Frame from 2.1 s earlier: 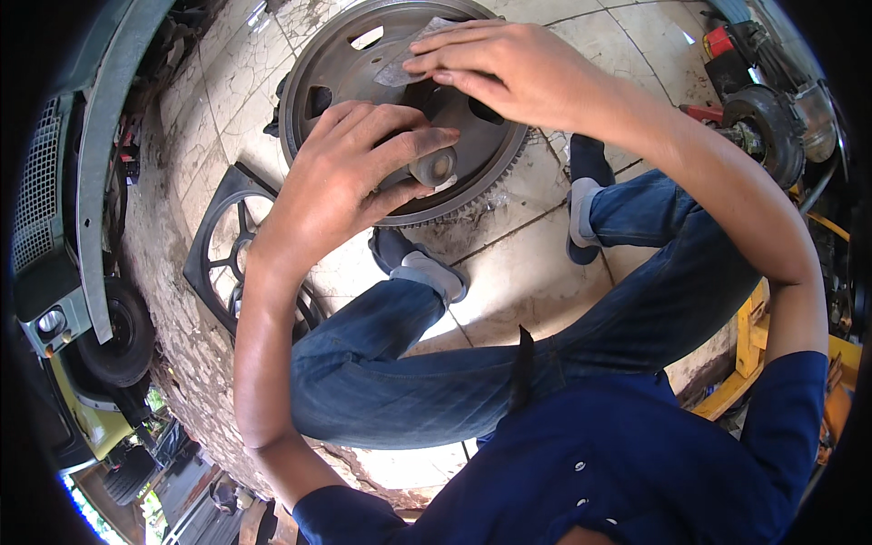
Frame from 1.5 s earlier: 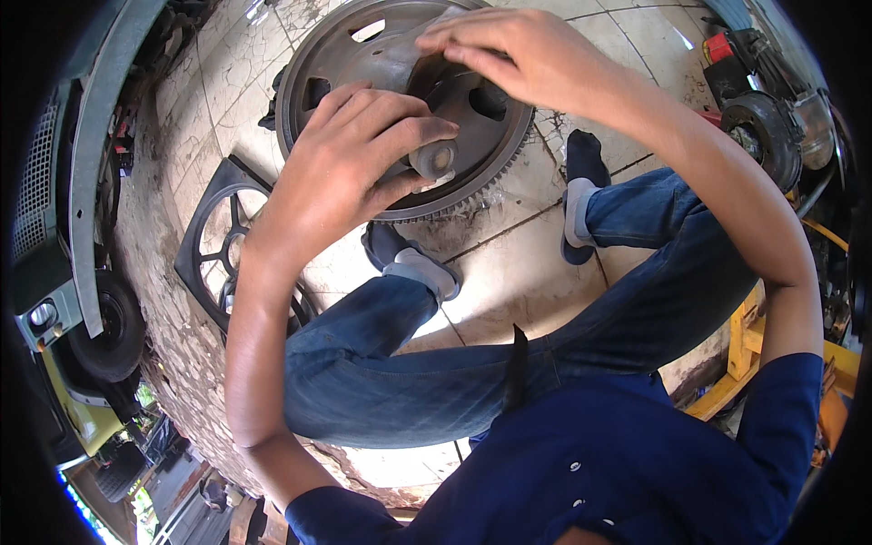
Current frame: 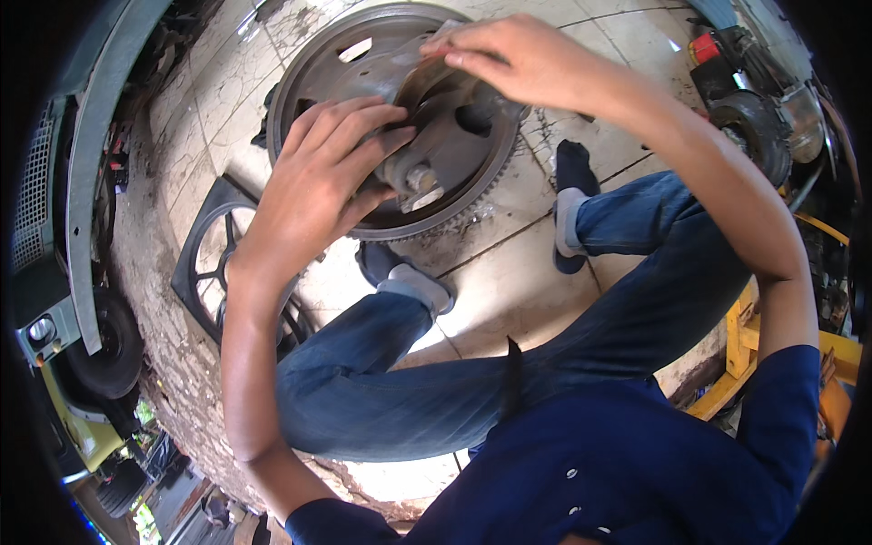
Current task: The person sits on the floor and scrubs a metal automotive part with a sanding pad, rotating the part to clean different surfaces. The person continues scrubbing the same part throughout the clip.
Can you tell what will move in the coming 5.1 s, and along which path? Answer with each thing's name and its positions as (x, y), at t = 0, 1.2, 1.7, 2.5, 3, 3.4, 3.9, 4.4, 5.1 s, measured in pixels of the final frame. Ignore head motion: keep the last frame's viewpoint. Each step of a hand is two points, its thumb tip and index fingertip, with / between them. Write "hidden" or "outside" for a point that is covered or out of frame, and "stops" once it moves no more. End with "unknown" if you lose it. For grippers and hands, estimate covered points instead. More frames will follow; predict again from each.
metal bracket with bolt and bushing: (395, 98) (381, 97) (375, 103) (376, 98) (369, 101) (377, 93) (380, 103) (373, 105) (382, 96)
red and grey sandpaper piece: (425, 49) (451, 37) (417, 52) (455, 35) (422, 47) (453, 34) (422, 55) (406, 73) (502, 25)
left hand: (374, 197)/(402, 135) (398, 204)/(418, 140) (397, 211)/(410, 138) (399, 202)/(410, 143) (400, 211)/(413, 142) (394, 167)/(395, 130) (337, 114)/(342, 97) (326, 114)/(334, 98) (322, 109)/(319, 116)
right hand: (440, 67)/(422, 60) (448, 53)/(433, 50) (442, 66)/(426, 64) (455, 53)/(442, 49) (450, 62)/(432, 53) (452, 52)/(435, 49) (447, 55)/(446, 61) (436, 65)/(426, 72) (505, 19)/(499, 13)

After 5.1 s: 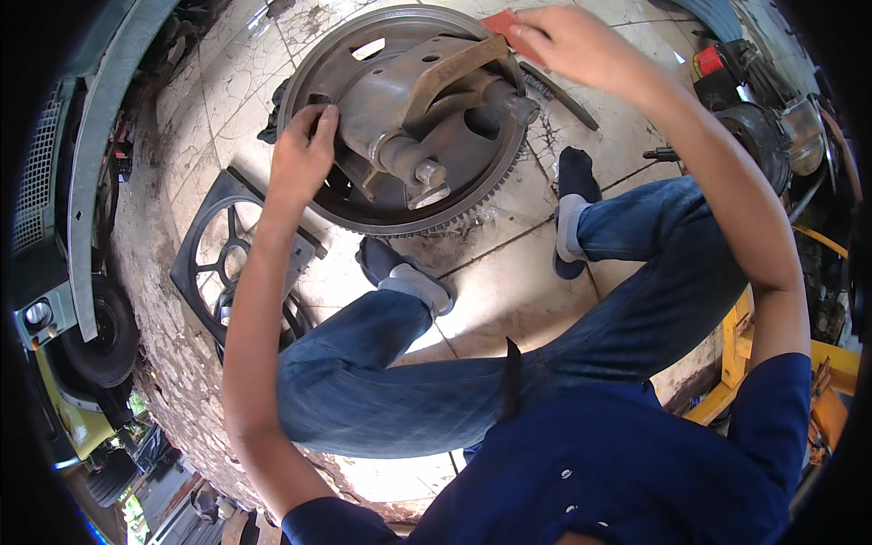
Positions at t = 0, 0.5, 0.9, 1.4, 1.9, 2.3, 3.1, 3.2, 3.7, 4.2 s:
metal bracket with bolt and bushing: (391, 98) (385, 110) (382, 102) (327, 56) (373, 49) (364, 48) (387, 62) (375, 67) (385, 69) (386, 97)
red and grey sandpaper piece: (510, 33) (496, 36) (484, 30) (517, 18) (509, 29) (497, 34) (513, 18) (506, 22) (439, 155) (439, 155)
left hand: (332, 108)/(328, 115) (342, 95)/(338, 127) (322, 69)/(338, 88) (254, 34)/(259, 54) (350, 56)/(328, 56) (348, 59)/(333, 74) (384, 106)/(364, 73) (379, 96)/(351, 78) (380, 112)/(365, 90) (289, 108)/(284, 91)
right hand: (513, 28)/(507, 22) (497, 29)/(509, 38) (491, 30)/(500, 36) (514, 6)/(521, 17) (510, 23)/(518, 31) (502, 37)/(507, 39) (513, 4)/outside (510, 7)/(509, 4) (454, 63)/(437, 21) (448, 118)/(425, 83)

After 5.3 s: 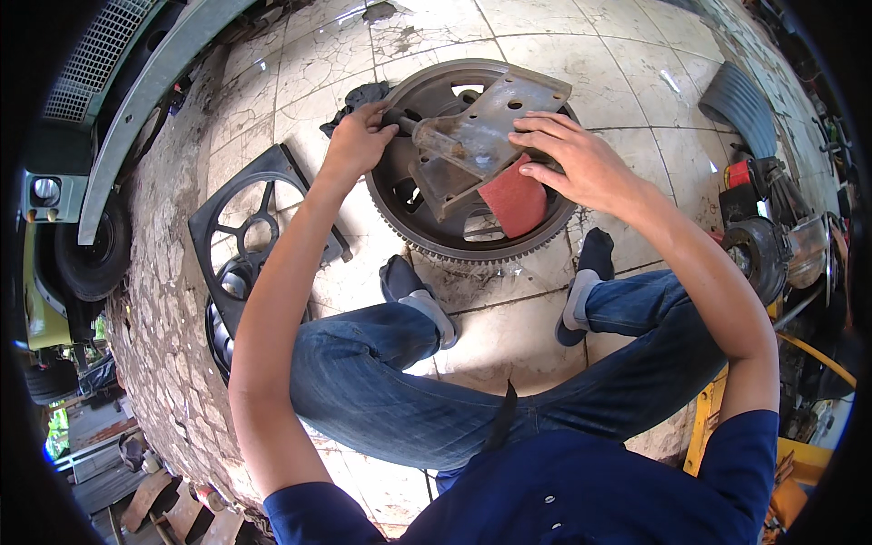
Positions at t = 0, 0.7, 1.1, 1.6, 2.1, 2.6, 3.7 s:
red and grey sandpaper piece: (514, 198) (514, 198) (514, 198) (514, 198) (514, 198) (514, 198) (538, 203)
left hand: (394, 128)/(389, 105) (389, 126)/(405, 105) (374, 120)/(394, 92) (364, 118)/(366, 96) (370, 131)/(374, 110) (382, 121)/(401, 91) (398, 141)/(409, 109)
right hand: (528, 169)/(518, 138) (529, 149)/(519, 122) (469, 101)/(480, 84) (399, 100)/(408, 88) (401, 108)/(409, 102) (413, 110)/(408, 83) (551, 210)/(543, 183)

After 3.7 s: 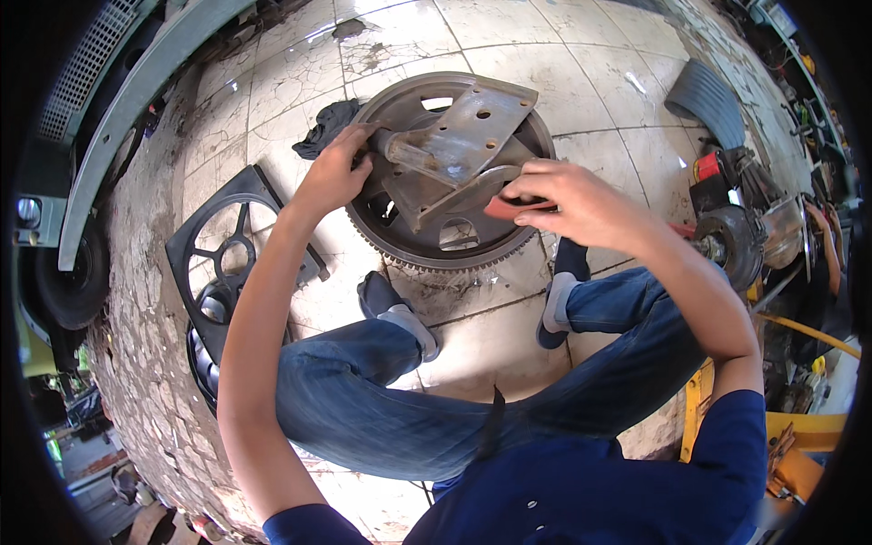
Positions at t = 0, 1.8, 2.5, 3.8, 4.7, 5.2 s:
red and grey sandpaper piece: (510, 208) (523, 120) (520, 117) (500, 141) (483, 154) (483, 147)
left hand: (369, 157)/(379, 125) (422, 158)/(426, 155) (421, 152)/(426, 149) (414, 157)/(422, 149) (416, 211)/(432, 152) (405, 227)/(432, 159)
right hand: (523, 214)/(513, 188) (528, 161)/(497, 133) (530, 156)/(497, 126) (528, 168)/(482, 149) (514, 182)/(478, 164) (511, 174)/(476, 154)

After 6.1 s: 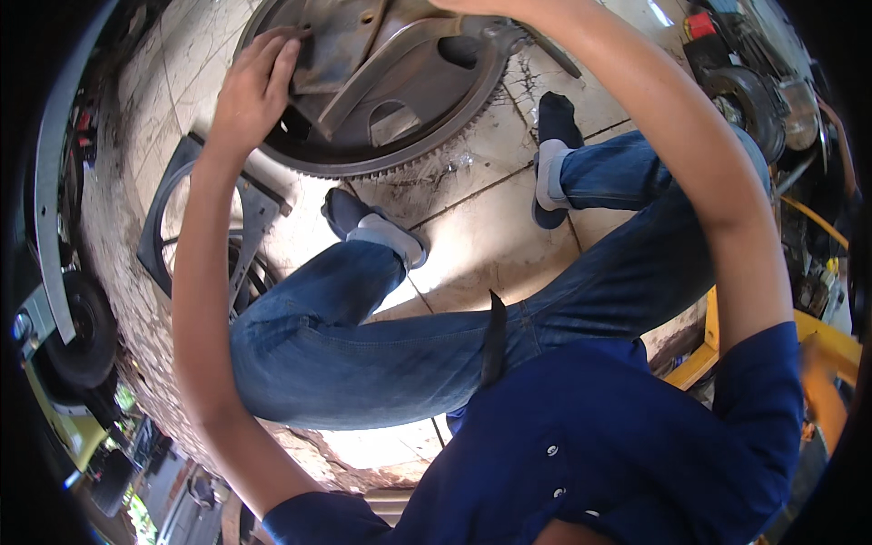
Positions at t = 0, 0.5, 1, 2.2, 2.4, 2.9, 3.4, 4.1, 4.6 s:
metal bracket with bolt and bushing: (338, 41) (339, 72) hidden hidden (336, 74) (334, 51) (342, 48) (335, 41) (338, 35)
red and grey sandpaper piece: hidden hidden hidden hidden hidden (327, 12) (333, 15) (329, 23) outside
left hand: (292, 43)/(295, 24) (283, 46)/(278, 43) (293, 36)/(290, 35) (293, 38)/(296, 34) (287, 48)/(288, 48) (294, 51)/(291, 45) (293, 57)/(296, 46) (298, 58)/(289, 47) (295, 60)/(290, 43)
right hand: outside (358, 0)/outside (319, 24)/outside (312, 39)/(364, 10) (305, 48)/(362, 13) (333, 38)/(338, 4) (338, 45)/(351, 2) (319, 65)/(342, 18) (340, 28)/outside

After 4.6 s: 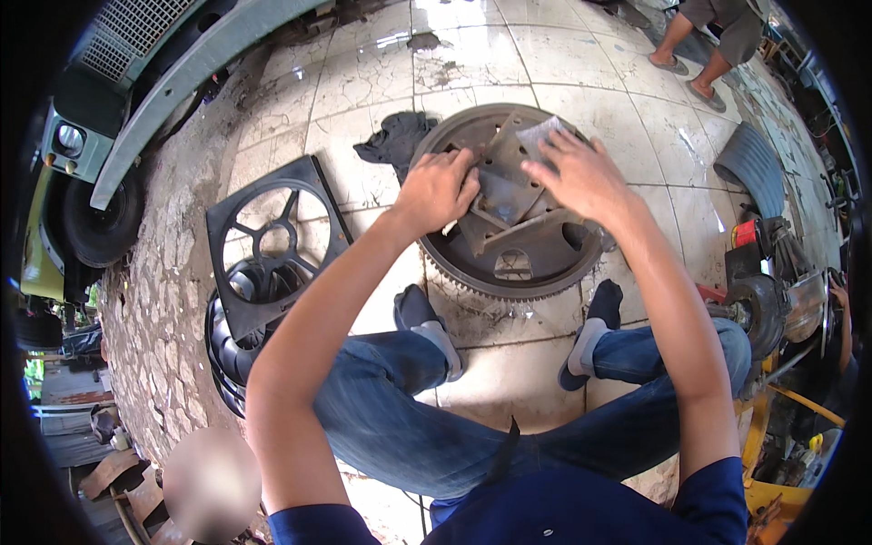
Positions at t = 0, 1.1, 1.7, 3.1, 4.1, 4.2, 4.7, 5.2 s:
red and grey sandpaper piece: (545, 140) (546, 145) (508, 178) (504, 172) (532, 153) (555, 130) (525, 152) (542, 143)
left hand: (471, 177)/(471, 160) (464, 179)/(464, 173) (460, 181)/(459, 176) (461, 173)/(457, 165) (457, 172)/(454, 170) (461, 171)/(457, 171) (453, 171)/(451, 168) (448, 172)/(446, 171)
right hand: (517, 177)/(538, 152) (531, 196)/(538, 157) (519, 207)/(513, 173) (487, 230)/(506, 179) (532, 221)/(528, 175) (537, 204)/(539, 160) (523, 201)/(526, 177) (557, 191)/(537, 158)

